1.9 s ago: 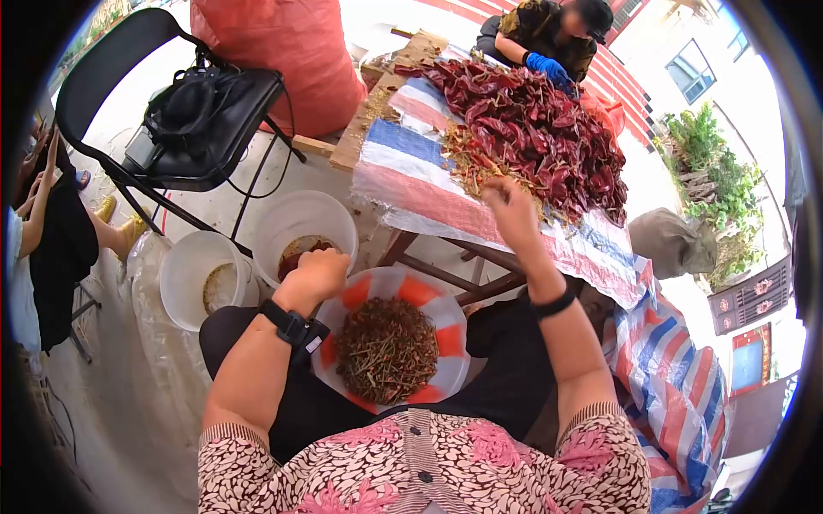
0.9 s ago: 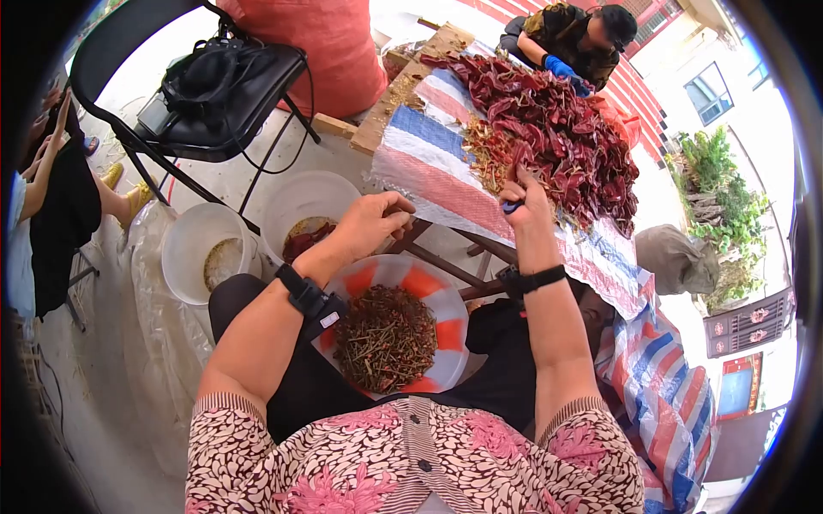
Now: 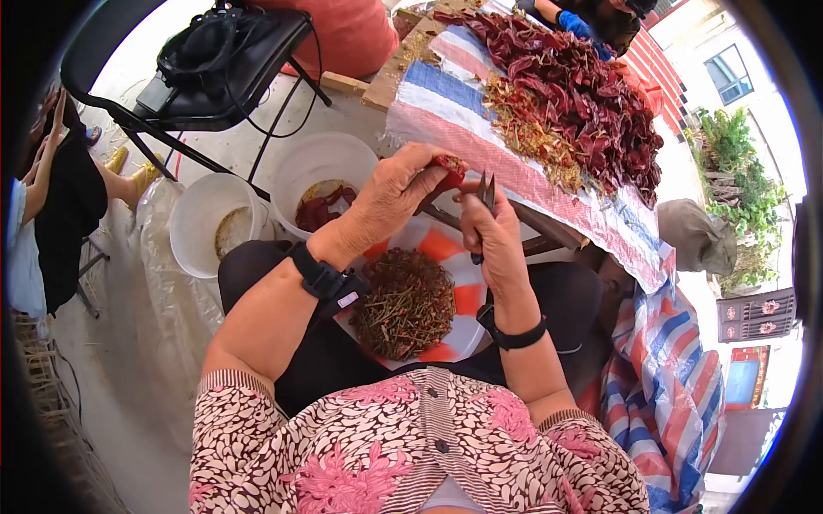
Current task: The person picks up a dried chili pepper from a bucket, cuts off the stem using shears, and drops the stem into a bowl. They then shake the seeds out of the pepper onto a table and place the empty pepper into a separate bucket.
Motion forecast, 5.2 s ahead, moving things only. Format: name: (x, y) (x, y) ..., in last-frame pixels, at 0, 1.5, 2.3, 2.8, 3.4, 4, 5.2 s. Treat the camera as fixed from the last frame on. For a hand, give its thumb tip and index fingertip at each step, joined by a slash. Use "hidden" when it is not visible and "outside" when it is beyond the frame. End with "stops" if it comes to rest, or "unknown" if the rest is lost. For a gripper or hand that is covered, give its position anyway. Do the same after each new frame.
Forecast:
small shears with blue handles: (485, 206) (464, 213) (467, 228) (457, 241) (477, 277) (467, 251) (474, 266)
dried red chili pepper: (449, 172) (437, 205) (435, 222) (430, 241) (435, 248) (432, 243) (438, 259)
left hand: (443, 171)/(453, 161) (435, 198)/(439, 201) (435, 209)/(437, 210) (433, 230)/(436, 229) (435, 236)/(443, 238) (432, 231)/(435, 234) (444, 250)/(442, 254)
right hand: (467, 196)/(464, 190) (450, 216)/(455, 211) (458, 238)/(469, 222) (445, 248)/(448, 246) (469, 247)/(454, 269) (456, 260)/(464, 244) (456, 269)/(458, 265)

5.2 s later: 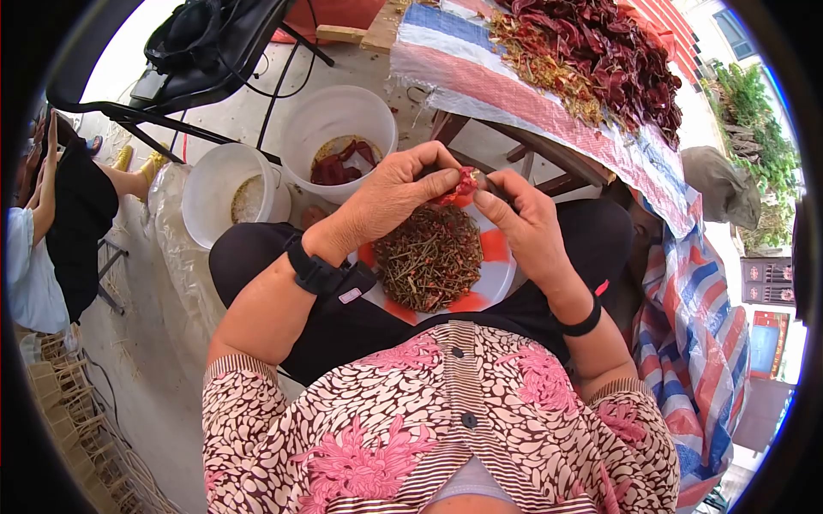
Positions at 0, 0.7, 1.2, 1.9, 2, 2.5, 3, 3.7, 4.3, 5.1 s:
small shears with blue handles: (498, 194) (494, 213) (491, 227) (497, 264) (491, 263) (467, 258) (486, 199) (460, 181) (471, 224) (527, 185)
dried red chili pepper: (458, 188) (461, 191) (465, 202) (415, 180) (387, 158) (402, 158) (422, 178) (417, 187) (425, 208) (372, 150)
left hand: (462, 175)/(461, 181) (465, 188)/(461, 191) (461, 193)/(459, 200) (416, 176)/(419, 177) (394, 152)/(395, 154) (409, 145)/(412, 146) (430, 165)/(437, 163) (436, 176)/(437, 175) (438, 207)/(438, 205) (362, 160)/(370, 130)
right hand: (478, 197)/(480, 194) (479, 185)/(471, 199) (502, 190)/(487, 229) (479, 236)/(465, 249) (467, 248)/(466, 249) (461, 269)/(463, 253) (472, 215)/(481, 179) (460, 198)/(466, 168) (483, 208)/(454, 217) (510, 198)/(517, 166)

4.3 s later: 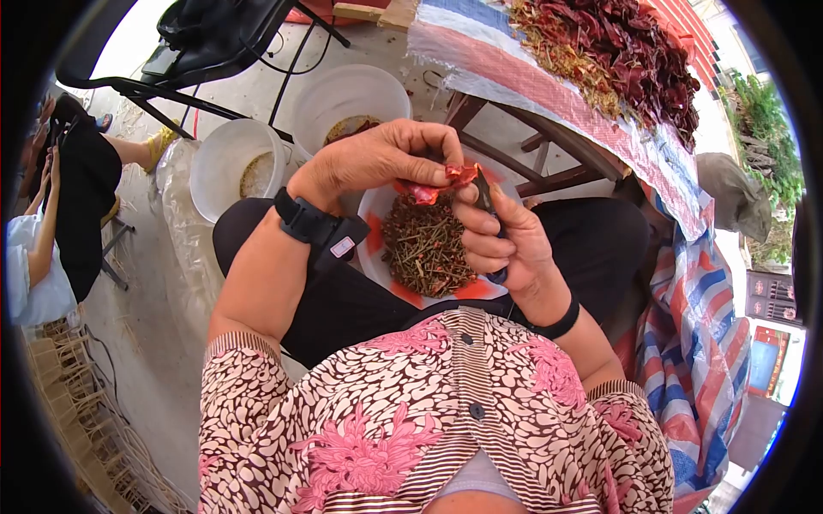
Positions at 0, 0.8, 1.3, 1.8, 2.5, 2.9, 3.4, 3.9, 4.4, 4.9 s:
small shears with blue handles: (486, 203) (544, 169) (566, 32) (580, 77) (586, 34) (586, 36) (533, 94) (519, 114) (528, 117) (501, 195)
dried red chili pepper: (440, 184) (386, 128) hidden hidden hidden hidden hidden hidden hidden hidden
dried red chili pepper: hidden hidden hidden (576, 25) (371, 76) hidden hidden hidden hidden hidden
dried red chili pepper: hidden hidden hidden hidden hidden (543, 14) (478, 97) (468, 103) (479, 126) (429, 124)
left hand: (453, 182)/(454, 181) (376, 137)/(385, 107) (404, 165)/(411, 148) (460, 114)/(465, 102) (372, 82)/(368, 70) (417, 76)/(416, 47) (480, 117)/(491, 73) (478, 108)/(485, 100) (480, 137)/(482, 141) (426, 138)/(436, 113)
right hand: (500, 188)/(469, 194) (527, 182)/(534, 150) (563, 36)/(574, 35) (572, 30)/(569, 36) (573, 36)/(584, 34) (570, 33)/(569, 37) (509, 97)/(508, 105) (487, 100)/(496, 88) (506, 107)/(503, 115) (488, 203)/(500, 189)

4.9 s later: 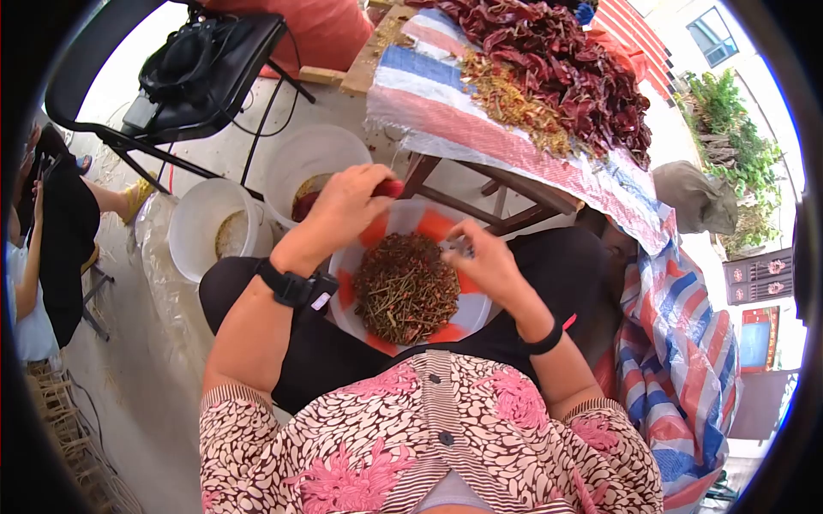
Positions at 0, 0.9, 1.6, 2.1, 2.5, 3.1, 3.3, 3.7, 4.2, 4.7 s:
small shears with blue handles: (458, 247) (532, 110) (488, 207) (464, 233) (479, 209) (478, 221) (462, 237) (462, 249) (552, 91) (553, 72)
dried red chili pepper: hidden hidden (473, 174) (435, 199) (429, 215) (437, 218) (440, 217) (352, 189) hidden hidden
left hand: (386, 202)/(393, 178) (358, 230)/(364, 205) (439, 191)/(452, 162) (435, 193)/(445, 191) (433, 204)/(444, 202) (433, 209)/(436, 208) (431, 213)/(435, 213) (345, 193)/(352, 179) (357, 218)/(362, 202) (362, 213)/(363, 202)
right hand: (446, 256)/(456, 241) (527, 115)/(533, 105) (483, 167)/(475, 170) (451, 217)/(443, 216) (447, 210)/(445, 199) (467, 206)/(453, 203) (470, 210)/(458, 207) (447, 257)/(451, 243) (543, 92)/(552, 87) (542, 75)/(555, 75)

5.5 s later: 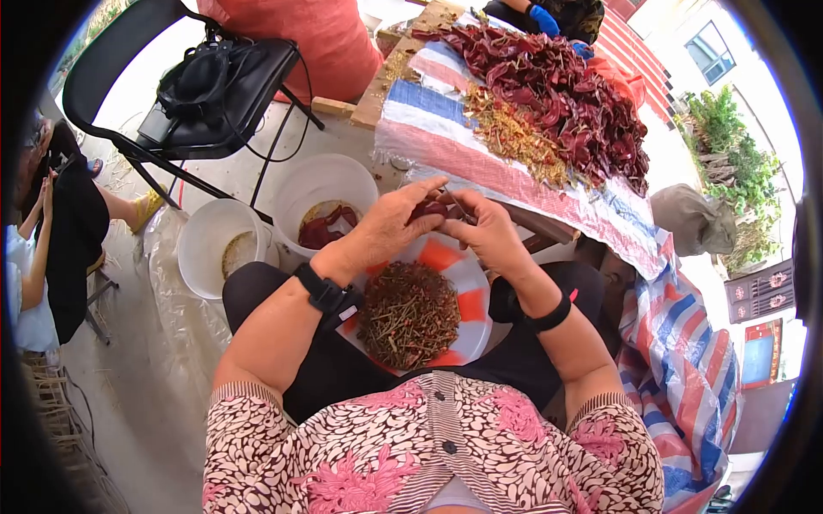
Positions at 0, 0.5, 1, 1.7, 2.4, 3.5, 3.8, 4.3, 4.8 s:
small shears with blue handles: (463, 209) (477, 222) (471, 242) (472, 249) (471, 256) (451, 286) (456, 251) (440, 243) (445, 244)
dried red chili pepper: (431, 209) (424, 221) (432, 233) (434, 246) (434, 239) (404, 234) (409, 223) (407, 228) (414, 234)
left hand: (439, 220)/(448, 183) (440, 233)/(443, 211) (437, 243)/(440, 213) (438, 247)/(430, 253) (432, 243)/(434, 234) (408, 237)/(415, 238) (415, 235)/(421, 226) (418, 238)/(421, 228) (423, 243)/(426, 236)
right hand: (442, 224)/(440, 202) (461, 214)/(457, 209) (448, 235)/(455, 229) (462, 237)/(456, 241) (453, 252)/(455, 244) (434, 286)/(440, 272) (448, 259)/(454, 250) (428, 253)/(447, 245) (435, 253)/(452, 248)

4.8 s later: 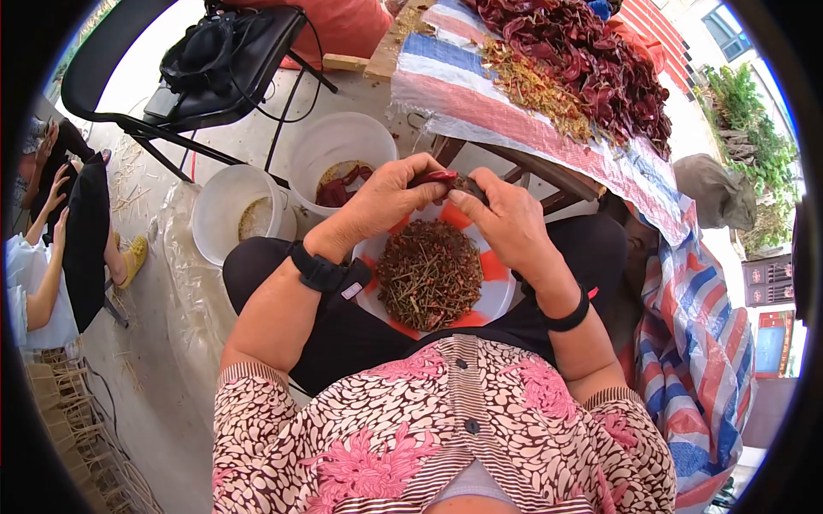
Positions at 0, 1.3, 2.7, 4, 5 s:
small shears with blue handles: (469, 189) (477, 201) (497, 258) (491, 281) (519, 247)
dried red chili pepper: (436, 180) (448, 208) (459, 240) (456, 257) (443, 276)
left hand: (446, 189)/(449, 182) (460, 188)/(461, 202) (464, 228)/(465, 239) (463, 250)/(457, 255) (455, 269)/(448, 273)
right hand: (459, 198)/(477, 194) (471, 207)/(469, 224) (490, 227)/(488, 258) (482, 246)/(481, 273) (510, 239)/(496, 244)

